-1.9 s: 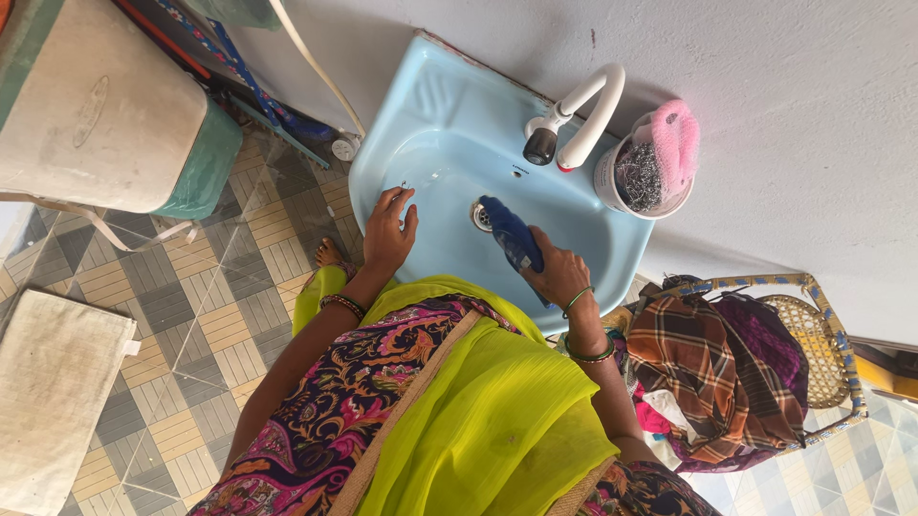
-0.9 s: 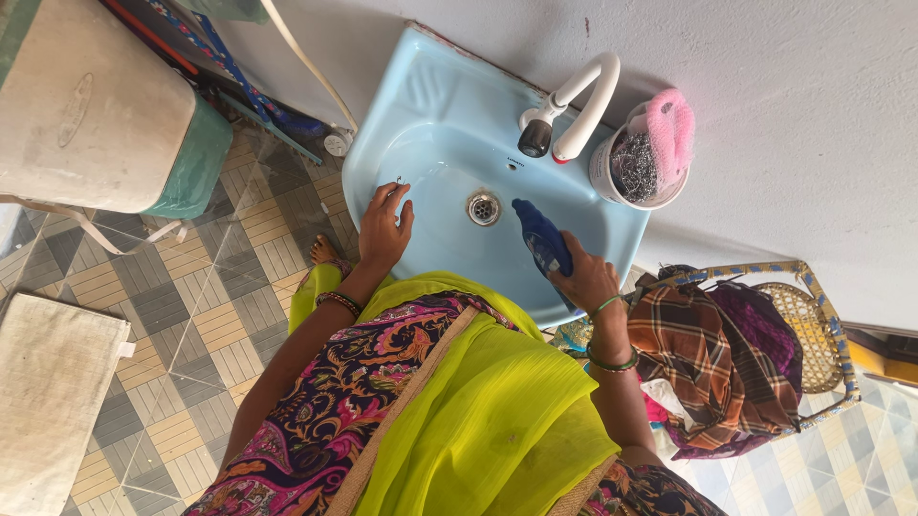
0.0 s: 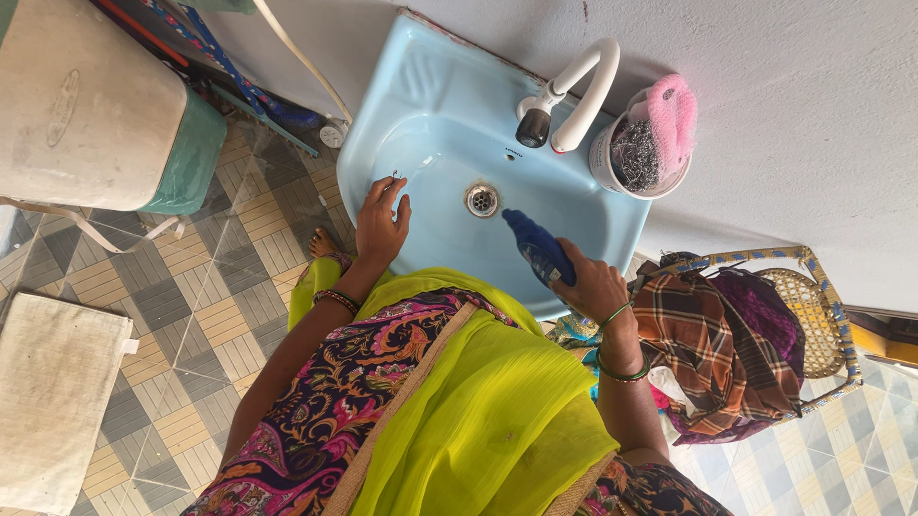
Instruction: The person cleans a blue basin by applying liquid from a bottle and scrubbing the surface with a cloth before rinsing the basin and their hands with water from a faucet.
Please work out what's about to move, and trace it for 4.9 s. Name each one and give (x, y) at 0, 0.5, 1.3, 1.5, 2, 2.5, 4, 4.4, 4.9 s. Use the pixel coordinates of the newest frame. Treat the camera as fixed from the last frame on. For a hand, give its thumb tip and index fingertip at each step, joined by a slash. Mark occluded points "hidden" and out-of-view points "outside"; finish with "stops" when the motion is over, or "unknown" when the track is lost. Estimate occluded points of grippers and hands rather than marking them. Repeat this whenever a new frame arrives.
blue cleaner bottle: (542, 252) (542, 237) (535, 231) (522, 209) (404, 173) (417, 190) (427, 203) stops
left hand: (406, 197)/(405, 180) (407, 196)/(405, 180) (404, 195)/(406, 178) (412, 195)/(417, 179) (436, 211)/(413, 182) (429, 209)/(413, 194) (440, 221)/(425, 204) stops
right hand: (553, 285)/(561, 237) (549, 269)/(561, 223) (537, 274)/(557, 222) (517, 255)/(553, 209) (438, 236)/(431, 208) (483, 235)/(479, 221) (561, 220)/(557, 204) stops

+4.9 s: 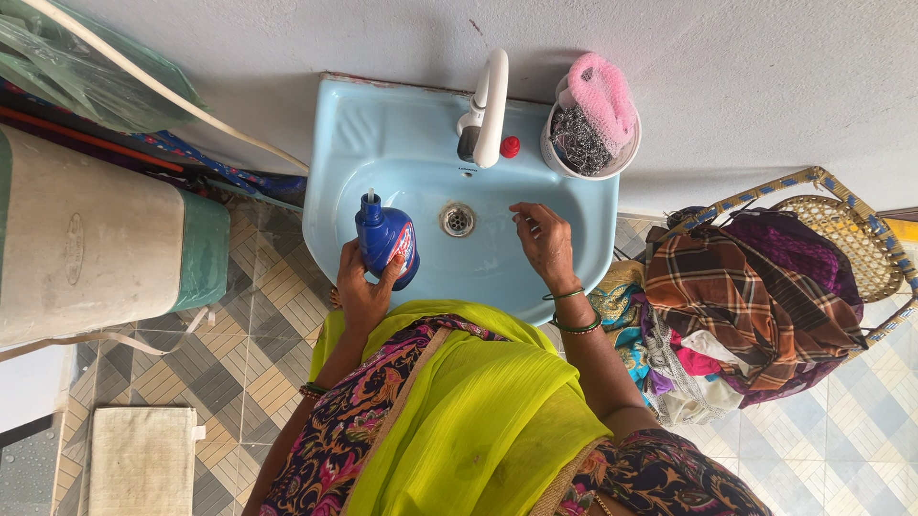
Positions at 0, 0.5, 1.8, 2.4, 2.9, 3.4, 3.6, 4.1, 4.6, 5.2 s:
blue cleaner bottle: (387, 242) (387, 243) (423, 265) (422, 266) (422, 267) (423, 267) (423, 267) (415, 262) (341, 184) (329, 101)
red bottle cap: (509, 146) (509, 146) (458, 235) (455, 244) (454, 240) (452, 248) (456, 247) (443, 236) (318, 136) (301, 44)
left hand: (401, 257)/(386, 244) (402, 257)/(385, 244) (433, 283)/(416, 246) (432, 286)/(416, 249) (432, 284)/(415, 249) (432, 285)/(414, 249) (432, 287)/(415, 249) (428, 280)/(408, 247) (360, 196)/(335, 182) (346, 109)/(325, 94)
right hand: (520, 221)/(512, 207) (512, 193)/(508, 183) (470, 245)/(452, 219) (462, 242)/(492, 246) (503, 242)/(484, 234) (459, 259)/(450, 230) (450, 256)/(457, 235) (467, 247)/(469, 222) (520, 244)/(520, 232) (554, 260)/(557, 245)

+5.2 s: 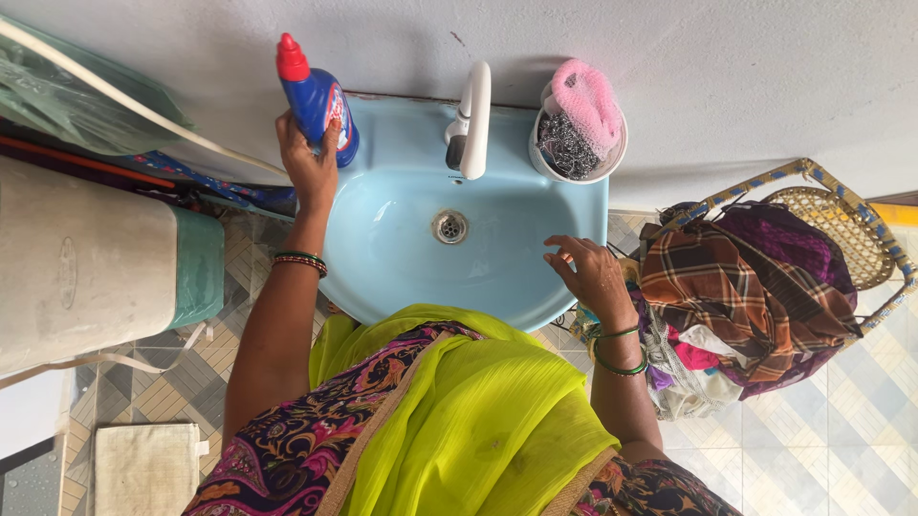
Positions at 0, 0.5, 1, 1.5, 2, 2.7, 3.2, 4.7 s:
left hand: (337, 121)/(317, 107) (349, 129)/(318, 108) (299, 183)/(298, 172) (398, 238)/(371, 234) (427, 266)/(412, 248) (435, 269)/(419, 253) (433, 266)/(426, 253) outside/(625, 513)
right hand: (546, 257)/(548, 243) (536, 256)/(538, 242) (527, 256)/(526, 242) (493, 263)/(492, 252) (442, 273)/(429, 257) (479, 234)/(459, 249) (467, 254)/(464, 256) (563, 228)/(563, 222)

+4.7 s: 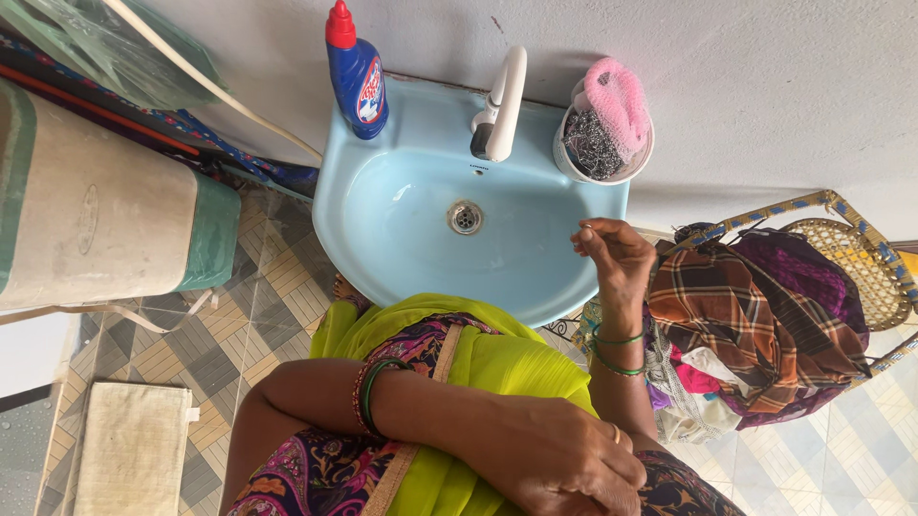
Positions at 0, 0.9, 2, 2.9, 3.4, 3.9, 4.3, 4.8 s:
pink mesh scrubber with steel wool: (607, 119) (607, 119) (607, 119) (607, 119) (599, 111) (667, 118) (663, 139) (538, 222)
left hand: outside (609, 504)/(609, 490) (612, 501)/(622, 485) (341, 212)/(326, 201) (351, 219)/(333, 208) stops
right hand: (585, 230)/(585, 223) (702, 514)/(690, 494) (639, 469)/(631, 462) (628, 179)/(628, 177) (578, 152)/(620, 106) (658, 132)/(674, 120) (686, 154)/(684, 129) (543, 239)/(547, 209)

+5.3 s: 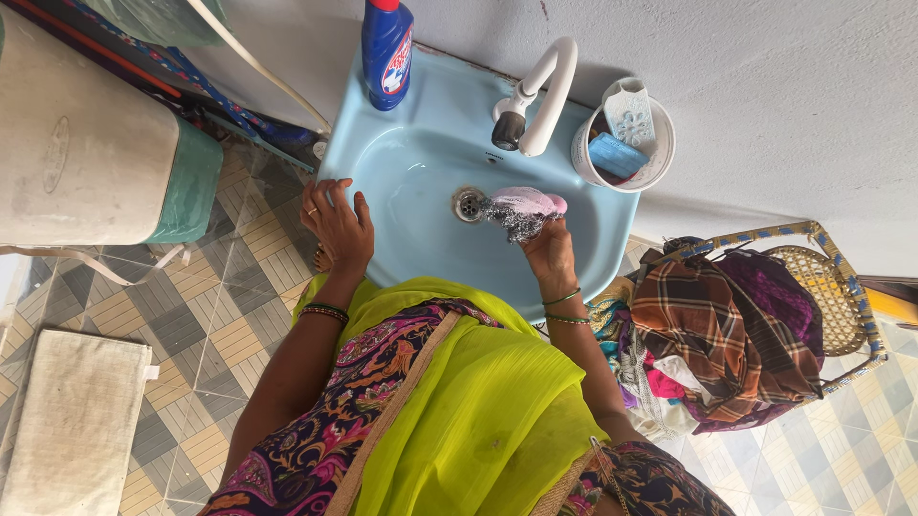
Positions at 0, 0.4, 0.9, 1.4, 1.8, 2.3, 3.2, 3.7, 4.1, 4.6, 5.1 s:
pink mesh scrubber with steel wool: (519, 212) (519, 202) (496, 211) (517, 207) (500, 210) (487, 228) (505, 207) (470, 191) (465, 204) (489, 204) (447, 222)
right hand: (545, 221)/(543, 198) (520, 211)/(537, 188) (512, 234)/(512, 211) (503, 224)/(509, 195) (499, 228)/(487, 214) (494, 235)/(483, 223) (508, 219)/(498, 205) (469, 216)/(460, 192) (466, 216)/(451, 196) (491, 224)/(476, 209) (441, 235)/(424, 211)

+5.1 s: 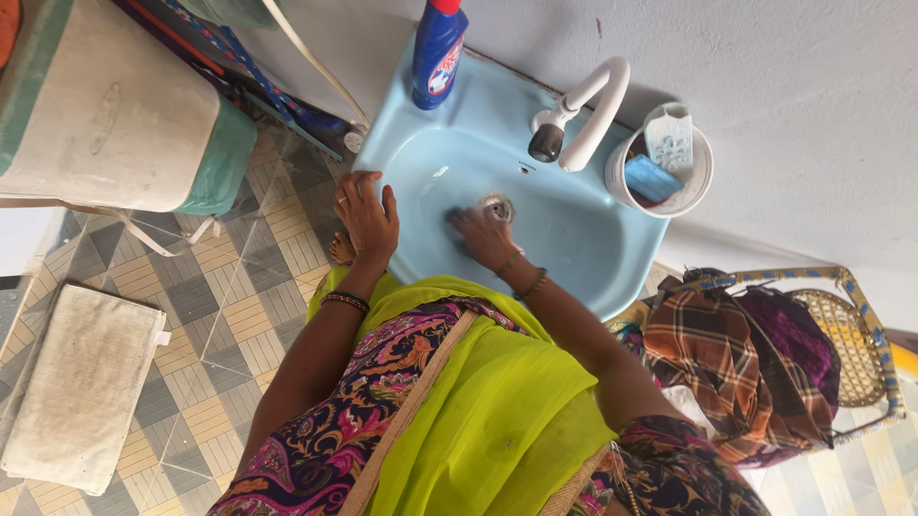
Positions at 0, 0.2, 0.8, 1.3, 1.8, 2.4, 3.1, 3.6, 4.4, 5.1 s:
pink mesh scrubber with steel wool: (470, 224) (530, 236) (506, 207) (491, 208) (467, 201) (517, 241) (502, 244) (526, 208) (514, 228) (496, 200)
right hand: (461, 237)/(447, 211) (525, 247)/(518, 232) (503, 225)/(500, 199) (485, 228)/(471, 205) (469, 213)/(459, 189) (516, 254)/(508, 235) (504, 248)/(492, 238) (520, 223)/(512, 198) (517, 239)/(498, 217) (493, 213)/(487, 190)

